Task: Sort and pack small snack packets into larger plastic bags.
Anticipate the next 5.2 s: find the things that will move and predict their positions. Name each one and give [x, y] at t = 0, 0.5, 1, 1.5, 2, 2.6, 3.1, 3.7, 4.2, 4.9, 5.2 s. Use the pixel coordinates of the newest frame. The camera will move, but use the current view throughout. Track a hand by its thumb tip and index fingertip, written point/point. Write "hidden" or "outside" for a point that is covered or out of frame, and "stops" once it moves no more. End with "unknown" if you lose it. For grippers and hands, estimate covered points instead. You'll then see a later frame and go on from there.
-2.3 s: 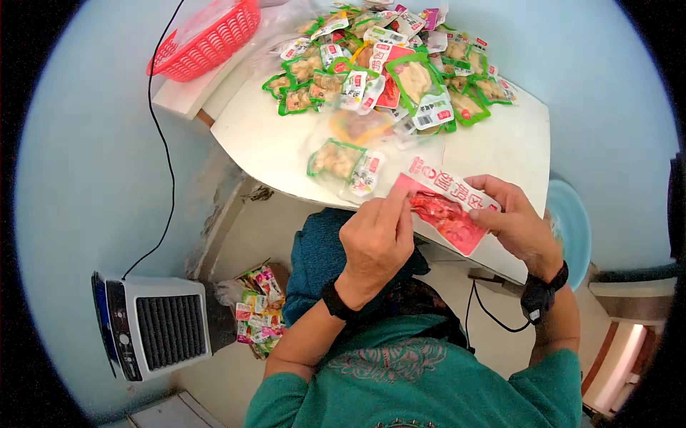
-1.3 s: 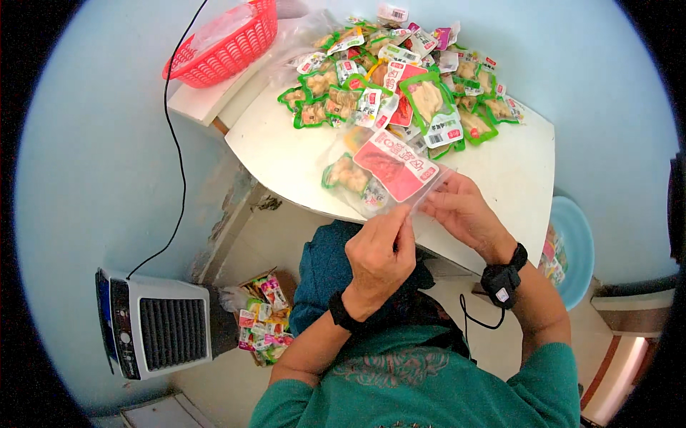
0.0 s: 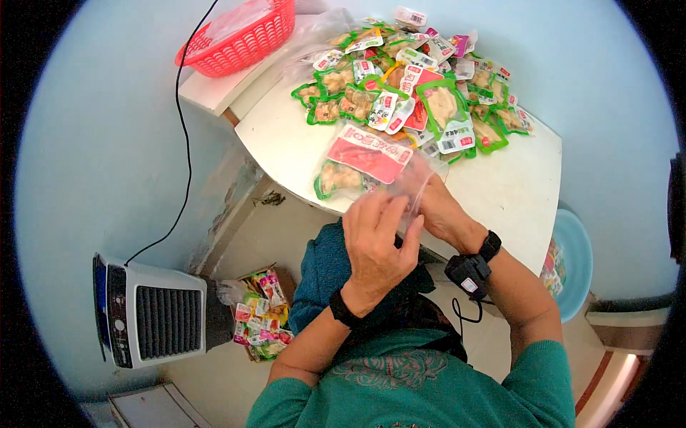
yellow-edged snack packet: [399, 138] [399, 138] [399, 138] [399, 138] [399, 138] [399, 138] [399, 138] [487, 183] [491, 206] [462, 220] [442, 219]
large green-edged snack packet: [445, 114] [445, 114] [445, 114] [444, 107] [461, 102] [484, 124] [479, 133] stops
small green-edged snack packet: [341, 180] [349, 182] [350, 184] [324, 178] [322, 181] [325, 179] [326, 178] [327, 178] [336, 183] stops
left hand: [408, 215]/[404, 197] [352, 196]/[352, 179] [341, 197]/[344, 190] [357, 197]/[359, 187] [393, 210]/[378, 182] [394, 208]/[378, 178] [397, 209]/[379, 178] [405, 210]/[385, 176] [416, 227]/[411, 207] [394, 211]/[397, 198] [400, 211]/[402, 196]
right hand: [401, 166]/[391, 149] [399, 170]/[393, 166] [417, 185]/[407, 183] [432, 153]/[427, 144] [429, 138]/[436, 123] [429, 130]/[442, 111] [425, 125]/[439, 115] [515, 190]/[511, 173] [517, 225]/[508, 200] [491, 249]/[481, 207] [463, 246]/[452, 207]

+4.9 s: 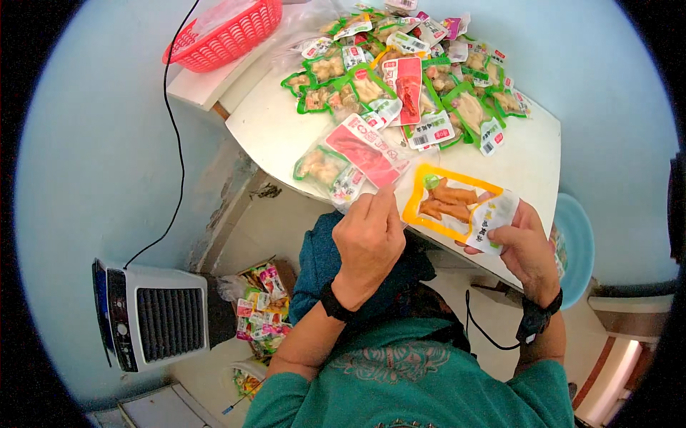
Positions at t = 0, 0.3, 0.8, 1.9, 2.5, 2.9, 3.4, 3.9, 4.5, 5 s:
clear zip plastic bag: [364, 166] [365, 166] [364, 168] [378, 165] [379, 171] stops
red and white snack packet: [368, 151] [366, 148] [344, 136] [394, 182] [396, 182] [396, 182] [395, 182] hidden hidden [377, 198]
yellow-edged snack packet: [459, 209] [437, 207] [372, 162] [376, 145] [375, 148] [376, 148] [376, 147] [370, 144] [372, 136] [372, 137]
large green-edged snack packet: [474, 118] [474, 118] [474, 118] [474, 118] [475, 114] [488, 119] [473, 223] [413, 201] [353, 162] [342, 162]
small green-edged snack packet: [328, 172] [327, 172] [321, 173] [335, 170] [334, 171] [334, 171] [333, 170] [333, 171] [310, 171] [311, 170]
left hand: [389, 199]/[391, 185] [394, 200]/[396, 184] [402, 207]/[404, 190] [405, 208]/[408, 194] [410, 217]/[410, 204] [414, 216]/[416, 206] [414, 213]/[416, 201] [417, 214]/[419, 203] stops
right hand: [491, 237]/[479, 193] [462, 234]/[449, 193] [396, 180]/[381, 147] [421, 188]/[407, 181] [483, 139]/[499, 128] [502, 125]/[507, 126] [506, 224]/[502, 205] [448, 206]/[439, 187] [372, 185]/[368, 156] [382, 173]/[376, 182]

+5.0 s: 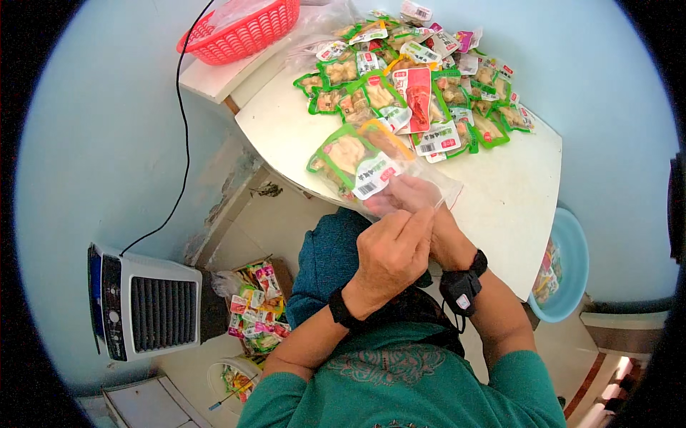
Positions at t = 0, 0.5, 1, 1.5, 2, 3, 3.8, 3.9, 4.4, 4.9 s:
clear zip plastic bag: [384, 174] [382, 178] [391, 179] [383, 179] [362, 130] [413, 155] [435, 163] [435, 163] [436, 166] [422, 153]
red and white snack packet: [384, 200] [401, 193] [404, 191] [401, 194] [380, 147] [447, 186] [454, 190] [454, 191] [455, 191] [458, 182]
large green-edged snack packet: [357, 162] [354, 166] [359, 166] [357, 171] [322, 151] [411, 197] [428, 189] [429, 189] [429, 187] [414, 192]
small green-edged snack packet: [320, 169] [317, 168] [320, 169] [320, 169] [340, 181] [404, 219] [413, 219] stops
left hand: [425, 222]/[429, 209] [423, 224]/[427, 210] [401, 261]/[417, 238] [373, 255]/[376, 240] [268, 130]/[274, 123] [359, 133]/[334, 82] [401, 123]/[397, 124] [402, 124]/[397, 125] [394, 131]/[396, 121] [318, 135]/[308, 131]
right hand: [389, 177]/[381, 186] [463, 184]/[474, 184] [460, 173]/[446, 160] [455, 193]/[446, 172] [442, 93]/[444, 104] [468, 91]/[466, 94] [455, 111]/[455, 105] [455, 112]/[455, 107] [447, 115]/[446, 111] [460, 92]/[457, 94]

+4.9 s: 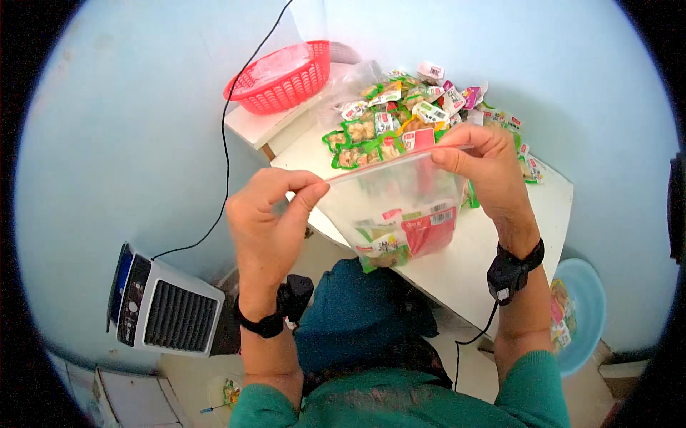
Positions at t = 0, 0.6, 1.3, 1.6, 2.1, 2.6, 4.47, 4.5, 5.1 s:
clear zip plastic bag: [397, 205] [405, 208] [412, 211] [413, 217] [413, 236] [413, 261] [576, 317] [578, 312] hidden
left hand: [316, 188]/[310, 184] [358, 180]/[352, 171] [371, 190]/[365, 188] [376, 200]/[367, 201] [393, 214]/[395, 216] [401, 241]/[404, 239] [432, 233]/[422, 243] [430, 232]/[420, 243] [441, 224]/[431, 238]
right hand: [435, 152]/[434, 153] [430, 158]/[429, 158] [440, 171]/[435, 160] [434, 250]/[424, 222] [445, 270]/[440, 250] [442, 272]/[436, 233] [581, 299]/[582, 305] [583, 296]/[586, 302] [589, 280]/[586, 292]

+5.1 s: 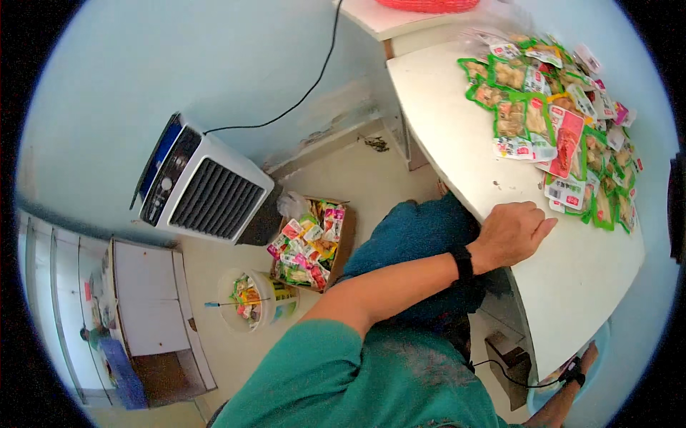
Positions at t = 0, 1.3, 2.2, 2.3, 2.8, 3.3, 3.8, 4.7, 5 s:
cardboard box of snack packets: [309, 244] [309, 244] [311, 244] [307, 246] [324, 252] [334, 232] [332, 224] stops
white and black air cooler: [206, 187] [206, 187] [206, 187] [206, 187] [206, 187] [206, 187] [206, 187] [183, 193] [188, 187]
left hand: [551, 223]/[533, 229] [331, 216]/[329, 219] [327, 212]/[324, 220] [324, 216]/[322, 223] [369, 221]/[366, 225] [376, 186]/[374, 194] [197, 260]/[202, 261] [161, 248]/[172, 237] [167, 241]/[177, 233]
right hand: [596, 337]/[588, 346] [621, 307]/[608, 310] [616, 307]/[604, 316] [615, 304]/[603, 314] [610, 298]/[599, 307] [585, 261]/[577, 270] [552, 228]/[548, 235] [556, 236]/[551, 241] [557, 237]/[552, 241]

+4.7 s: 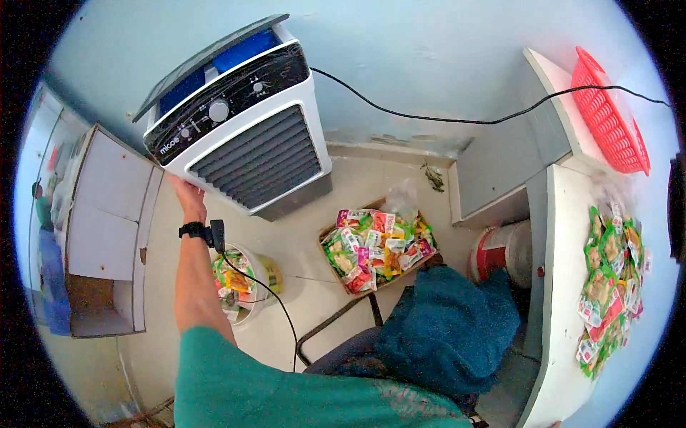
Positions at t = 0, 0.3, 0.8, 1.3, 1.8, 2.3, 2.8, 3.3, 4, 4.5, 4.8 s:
white and black air cooler: [241, 128] [251, 124] [258, 124] [256, 124] [261, 125] [253, 118] [252, 120] [246, 122] [245, 125] [247, 128] [263, 130]
left hand: [167, 174]/[185, 164] [180, 173]/[196, 164] [187, 176]/[203, 168] [186, 177]/[201, 169] [203, 149]/[178, 127] [359, 74]/[342, 56] [335, 74]/[325, 63] [341, 83]/[321, 61] [345, 94]/[322, 75] [351, 108]/[336, 82] [278, 137]/[266, 109]
right hand: [550, 359]/[543, 359] [551, 360]/[543, 359] [549, 365]/[542, 364] [550, 366]/[543, 366] [549, 368]/[542, 367] [550, 372]/[543, 372] [551, 380]/[545, 380] [552, 391]/[545, 391] [552, 410]/[546, 411] [554, 417]/[547, 418] [554, 422]/[547, 423]

